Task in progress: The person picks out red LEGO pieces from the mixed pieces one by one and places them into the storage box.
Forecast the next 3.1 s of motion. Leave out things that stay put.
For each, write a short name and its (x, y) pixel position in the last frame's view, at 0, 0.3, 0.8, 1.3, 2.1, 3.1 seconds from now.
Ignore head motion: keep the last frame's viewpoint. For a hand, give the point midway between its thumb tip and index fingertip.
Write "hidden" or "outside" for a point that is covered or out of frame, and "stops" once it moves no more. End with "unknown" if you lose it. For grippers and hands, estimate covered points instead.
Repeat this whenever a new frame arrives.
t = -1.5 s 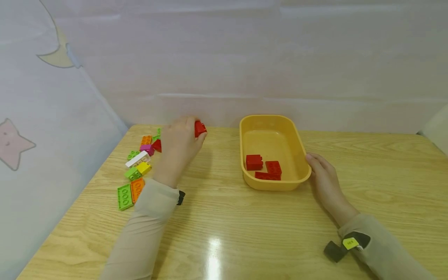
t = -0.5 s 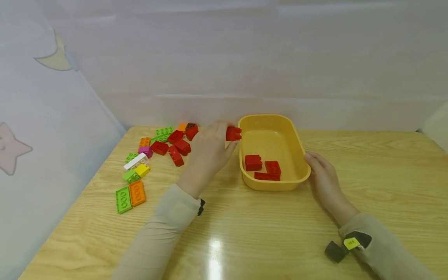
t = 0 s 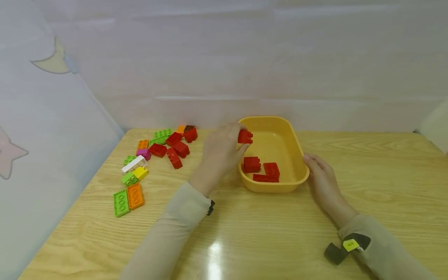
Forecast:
red LEGO brick: (245, 137) (249, 138) (247, 143) (248, 145) (269, 147) (269, 147)
left hand: (252, 138) (255, 138) (254, 143) (253, 144) (253, 137) (216, 136)

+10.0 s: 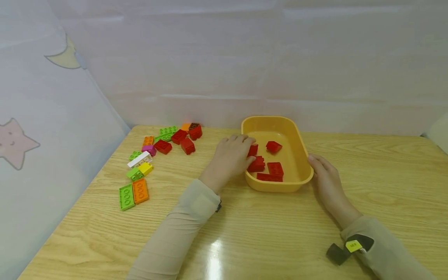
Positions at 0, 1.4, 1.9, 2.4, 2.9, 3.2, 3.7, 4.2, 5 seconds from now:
red LEGO brick: (188, 145) hidden hidden hidden (191, 143) (192, 145) (193, 146) (197, 140) (209, 133)
left hand: (260, 150) (221, 133) (206, 138) (198, 139) (196, 142) (197, 147) (198, 148) (202, 141) (216, 132)

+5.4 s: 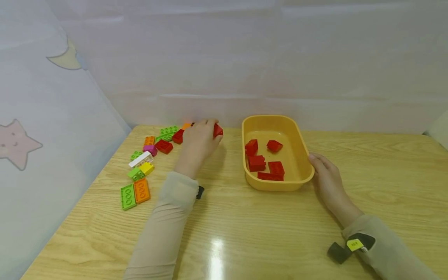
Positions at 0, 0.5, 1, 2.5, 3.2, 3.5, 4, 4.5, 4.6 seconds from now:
red LEGO brick: (218, 131) (230, 131) (249, 136) (269, 158) (272, 160) stops
left hand: (225, 129) (237, 129) (255, 134) (280, 159) (281, 159) (277, 151) (245, 137) (217, 142) (213, 142)

